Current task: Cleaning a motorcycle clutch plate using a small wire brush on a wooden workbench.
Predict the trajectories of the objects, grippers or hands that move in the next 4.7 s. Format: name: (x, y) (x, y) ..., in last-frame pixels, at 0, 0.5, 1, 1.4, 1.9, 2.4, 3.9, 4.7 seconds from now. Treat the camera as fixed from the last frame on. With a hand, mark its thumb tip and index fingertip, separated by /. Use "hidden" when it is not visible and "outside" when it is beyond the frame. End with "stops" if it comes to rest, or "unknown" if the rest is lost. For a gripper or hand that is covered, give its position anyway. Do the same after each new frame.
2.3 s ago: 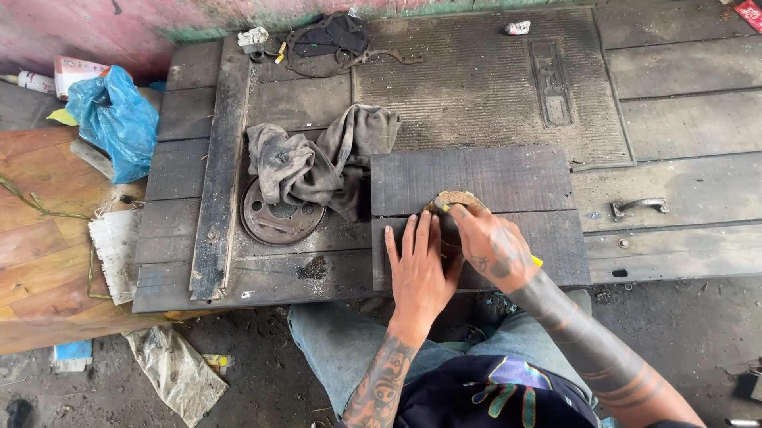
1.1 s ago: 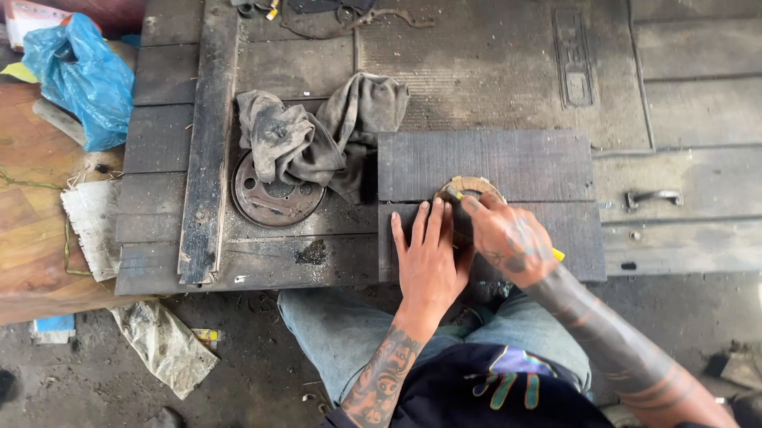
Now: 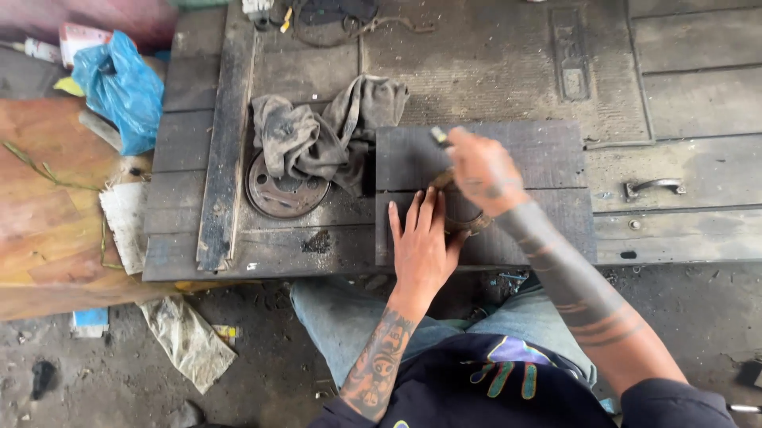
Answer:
brown ring-shaped clutch plate: (461, 203) (458, 210) (447, 229) (446, 228) (447, 228) (446, 224) (456, 223) (458, 224)
small yellow-handled wire brush: (473, 170) (571, 196) (545, 186) (541, 140) (525, 129) (534, 111) (537, 194) (523, 218)
left hand: (465, 234)/(440, 195) (483, 255)/(470, 216) (456, 252)/(435, 234) (461, 250)/(419, 209) (463, 251)/(422, 210) (462, 244)/(418, 218) (440, 218)/(427, 194) (438, 214)/(440, 195)
right hand: (457, 153)/(455, 148) (544, 190)/(547, 182) (504, 191)/(509, 185) (499, 163)/(500, 155) (482, 150)/(485, 140) (471, 145)/(491, 118) (500, 204)/(502, 189) (493, 226)/(495, 213)

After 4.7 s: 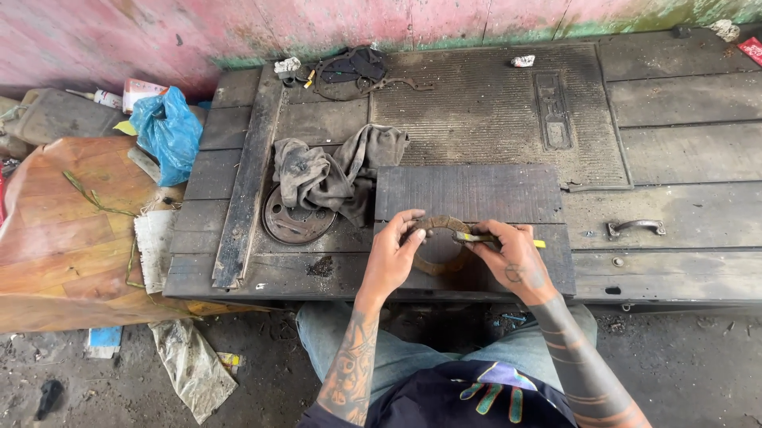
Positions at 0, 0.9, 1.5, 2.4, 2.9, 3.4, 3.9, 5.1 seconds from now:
brown ring-shaped clutch plate: (441, 244) (467, 263) (472, 251) (450, 249) (449, 255) (439, 230) stops
small yellow-handled wire brush: (499, 240) (511, 235) (514, 222) (581, 171) (574, 182) (565, 216) (537, 226) (508, 196)
left hand: (422, 232)/(424, 217) (456, 224)/(450, 252) (441, 213)/(451, 212) (420, 230)/(443, 251) (419, 233)/(439, 257) (473, 254)/(453, 252) (464, 260)/(460, 232) (445, 252)/(422, 210)
right hand: (473, 248)/(475, 236) (490, 240)/(485, 239) (490, 224)/(488, 224) (524, 187)/(545, 176) (519, 200)/(543, 190) (521, 215)/(538, 213) (497, 224)/(511, 224) (466, 217)/(483, 206)

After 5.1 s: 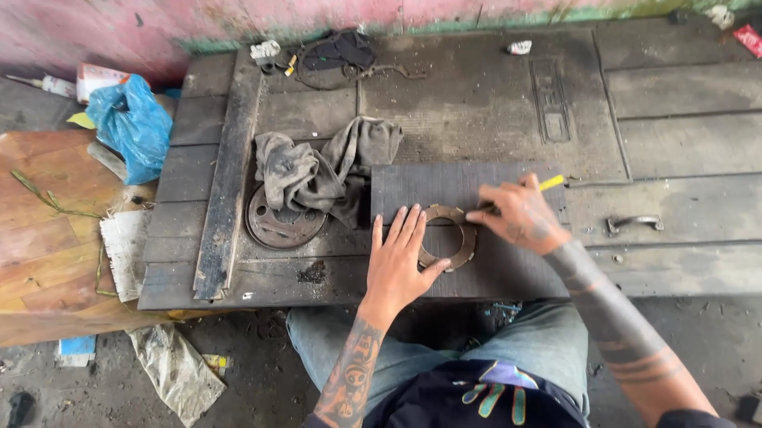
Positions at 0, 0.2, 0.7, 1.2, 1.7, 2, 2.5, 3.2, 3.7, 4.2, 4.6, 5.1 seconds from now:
small yellow-handled wire brush: (516, 199) (520, 194) (515, 193) (504, 199) (529, 186) (520, 175) (502, 167) (450, 197) (494, 186) (516, 255) (518, 223) (516, 200)
left hand: (451, 263)/(423, 216) (451, 262)/(424, 215) (451, 262)/(424, 214) (451, 264)/(424, 216) (453, 266)/(425, 218) (452, 268)/(424, 221) (450, 271)/(420, 224) (444, 263)/(401, 234) (446, 266)/(404, 232) (465, 292)/(456, 259) (454, 277)/(452, 263) (456, 275)/(456, 262)
right hand: (471, 221)/(488, 209) (476, 219)/(486, 204) (474, 220)/(481, 206) (468, 223)/(480, 212) (487, 206)/(504, 193) (471, 199)/(489, 184) (454, 190)/(472, 175) (419, 228)/(429, 212) (453, 220)/(467, 201) (483, 267)/(491, 256) (480, 235)/(491, 229) (478, 222)/(484, 213)

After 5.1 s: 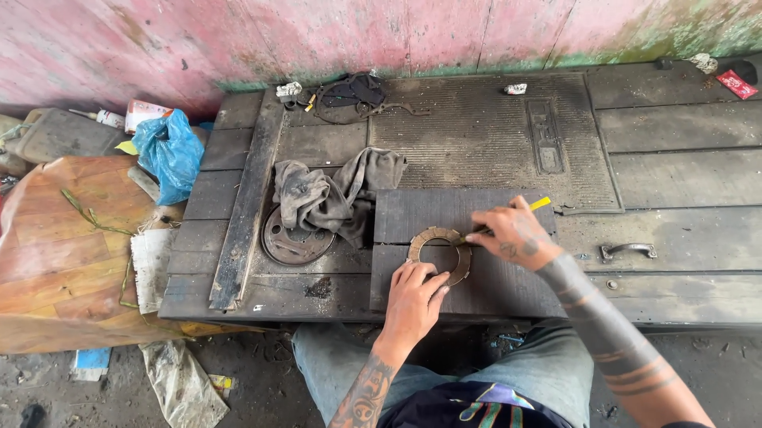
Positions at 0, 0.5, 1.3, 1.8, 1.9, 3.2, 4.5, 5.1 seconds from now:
brown ring-shaped clutch plate: (439, 258) (439, 257) (447, 282) (428, 266) (428, 267) (435, 269) (430, 262) (434, 260)
small yellow-handled wire brush: (506, 221) (502, 211) (561, 273) (544, 289) (540, 288) (526, 286) (516, 269) (505, 275)
left hand: (449, 286)/(449, 275) (449, 285)/(449, 274) (450, 313)/(449, 297) (401, 261)/(406, 249) (401, 263)/(404, 247) (419, 273)/(418, 240) (430, 310)/(437, 287) (433, 305)/(442, 285)
right hand: (472, 240)/(477, 233) (475, 235)/(475, 221) (532, 276)/(537, 272) (516, 288)/(519, 284) (512, 287)/(515, 283) (498, 286)/(503, 283) (482, 267)/(488, 267) (471, 274)/(475, 276)

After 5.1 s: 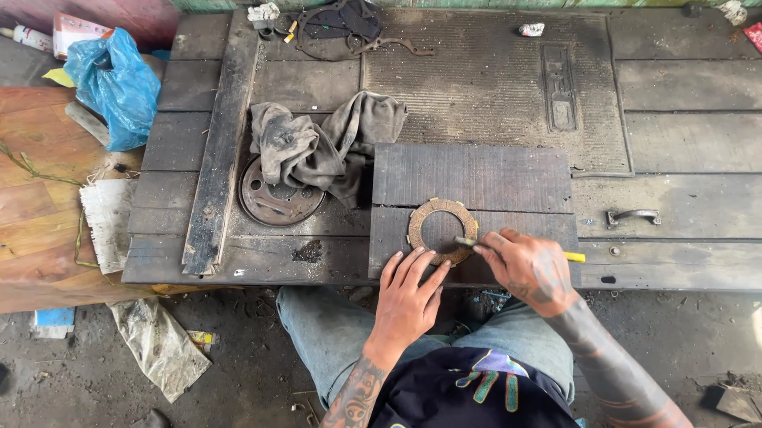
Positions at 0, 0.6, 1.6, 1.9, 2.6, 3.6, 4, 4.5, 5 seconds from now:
small yellow-handled wire brush: (520, 250) (534, 242) (535, 249) (531, 246) (536, 244) (533, 250) stops
left hand: (441, 282)/(452, 261) (438, 282)/(449, 262) (449, 263)/(429, 207) (450, 263)/(428, 206) (451, 262)/(427, 207) (452, 262)/(428, 207) (453, 261)/(428, 205) (454, 265)/(429, 209) (454, 267)/(428, 212)
right hand: (482, 248)/(485, 249) (496, 238)/(505, 237) (490, 245)/(498, 245) (490, 241)/(501, 246) (495, 236)/(504, 234) (495, 236)/(504, 241) (486, 240)/(500, 247) (492, 244)/(503, 246) (493, 246)/(508, 249)

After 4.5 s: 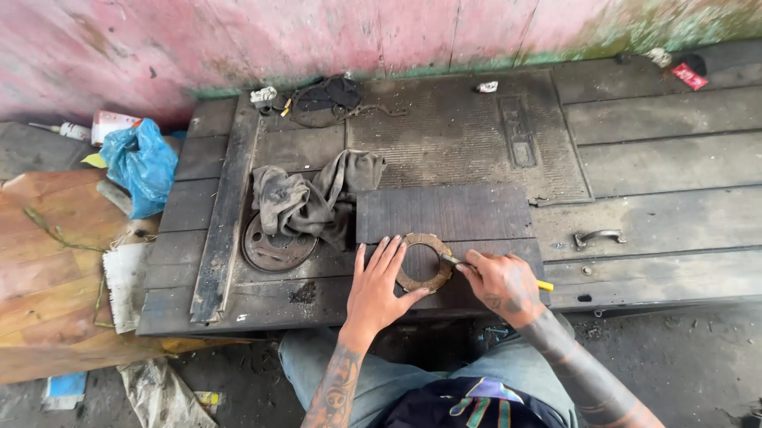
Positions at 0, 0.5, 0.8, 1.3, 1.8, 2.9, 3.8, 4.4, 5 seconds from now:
small yellow-handled wire brush: (498, 272) (499, 273) (520, 262) (523, 264) (499, 253) (506, 255) (507, 253) (499, 256) (522, 257)
left hand: (430, 292)/(404, 244) (430, 294)/(404, 247) (434, 293)/(403, 248) (426, 299)/(411, 248) (443, 300)/(414, 249) (449, 301)/(416, 250) stops
right hand: (463, 271)/(474, 271) (464, 272)/(478, 274) (488, 255)/(497, 252) (485, 264)/(488, 256) (460, 259)/(468, 259) (468, 265)/(475, 262) (475, 263)/(481, 261) (464, 265)/(469, 262) (491, 263)/(494, 255)

